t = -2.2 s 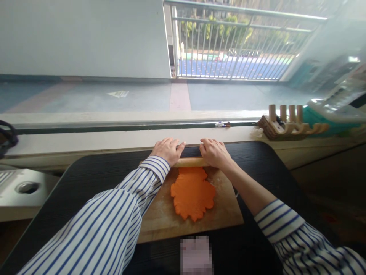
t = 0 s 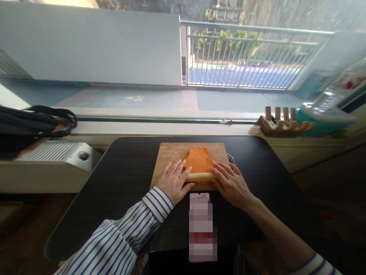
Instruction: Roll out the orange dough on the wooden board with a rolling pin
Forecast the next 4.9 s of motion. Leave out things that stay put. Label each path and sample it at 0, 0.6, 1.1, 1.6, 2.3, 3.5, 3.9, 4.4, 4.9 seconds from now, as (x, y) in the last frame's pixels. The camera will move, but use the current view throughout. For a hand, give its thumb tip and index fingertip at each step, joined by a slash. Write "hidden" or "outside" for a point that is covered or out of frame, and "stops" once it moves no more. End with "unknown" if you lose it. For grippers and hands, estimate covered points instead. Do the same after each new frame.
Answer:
wooden rolling pin: (200, 177) (199, 172) (200, 168) (200, 175) (200, 167) (200, 169) (199, 170) (199, 164) (199, 163)
left hand: (193, 183)/(191, 168) (194, 172)/(190, 159) (194, 163)/(189, 151) (195, 179)/(191, 161) (194, 159)/(188, 149) (195, 163)/(189, 151) (195, 167)/(190, 152) (194, 155)/(189, 144) (195, 158)/(189, 146)
right hand: (214, 179)/(210, 170) (212, 170)/(210, 159) (210, 160)/(208, 152) (213, 177)/(211, 162) (209, 158)/(209, 150) (210, 161)/(209, 153) (211, 166)/(210, 155) (209, 151)/(208, 144) (208, 152)/(207, 145)

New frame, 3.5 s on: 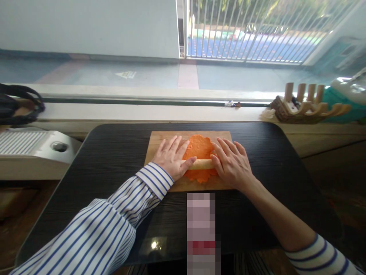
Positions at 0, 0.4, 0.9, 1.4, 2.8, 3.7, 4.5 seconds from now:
wooden rolling pin: (201, 164) (200, 166) (199, 158) (199, 158) (196, 148) (195, 149) (192, 144)
left hand: (194, 158)/(186, 142) (195, 163)/(188, 144) (193, 147)/(187, 133) (195, 152)/(187, 135) (187, 136)/(181, 127) (183, 147)/(177, 136) (179, 136)/(174, 126)
right hand: (214, 156)/(212, 144) (214, 162)/(213, 148) (211, 142)/(210, 133) (211, 145)/(210, 135) (199, 123)/(198, 120) (203, 129)/(201, 124) (202, 122)/(200, 123)

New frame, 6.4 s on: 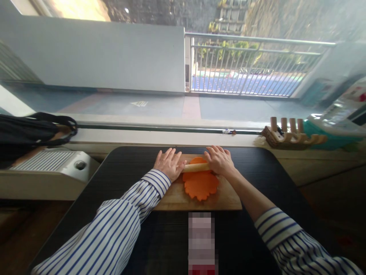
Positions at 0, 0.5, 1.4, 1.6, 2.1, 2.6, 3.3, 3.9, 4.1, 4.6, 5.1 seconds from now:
wooden rolling pin: (196, 167) (196, 172) (196, 183) (198, 184) (199, 190) (198, 192) (200, 193) (200, 188) (201, 187) (200, 202) (199, 196)
left hand: (184, 162)/(181, 153) (186, 172)/(182, 160) (187, 199)/(182, 174) (187, 203)/(182, 177) (186, 213)/(182, 186) (179, 194)/(182, 183) (189, 200)/(187, 180) (194, 189)/(187, 171) (193, 190)/(187, 172) (190, 222)/(185, 192) (191, 210)/(186, 183)
right hand: (206, 153)/(205, 150) (209, 162)/(208, 159) (212, 184)/(213, 169) (213, 188)/(214, 172) (215, 200)/(214, 181) (220, 198)/(213, 187) (218, 203)/(213, 189) (214, 195)/(213, 176) (214, 196)/(214, 177) (218, 224)/(215, 200) (216, 212)/(215, 191)

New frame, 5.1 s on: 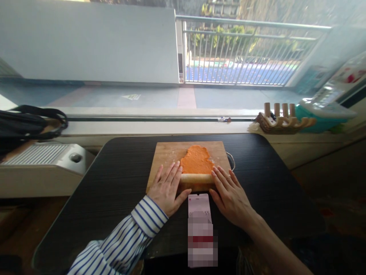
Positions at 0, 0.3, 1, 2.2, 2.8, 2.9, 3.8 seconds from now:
left hand: (189, 190)/(183, 167) (189, 197)/(183, 170) (189, 192)/(183, 167) (190, 186)/(183, 164) (191, 186)/(182, 164) (191, 177)/(182, 160) (191, 172)/(182, 156)
right hand: (212, 191)/(211, 173) (213, 197)/(211, 177) (212, 192)/(210, 173) (211, 189)/(210, 170) (211, 189)/(211, 171) (210, 180)/(210, 163) (208, 175)/(210, 159)

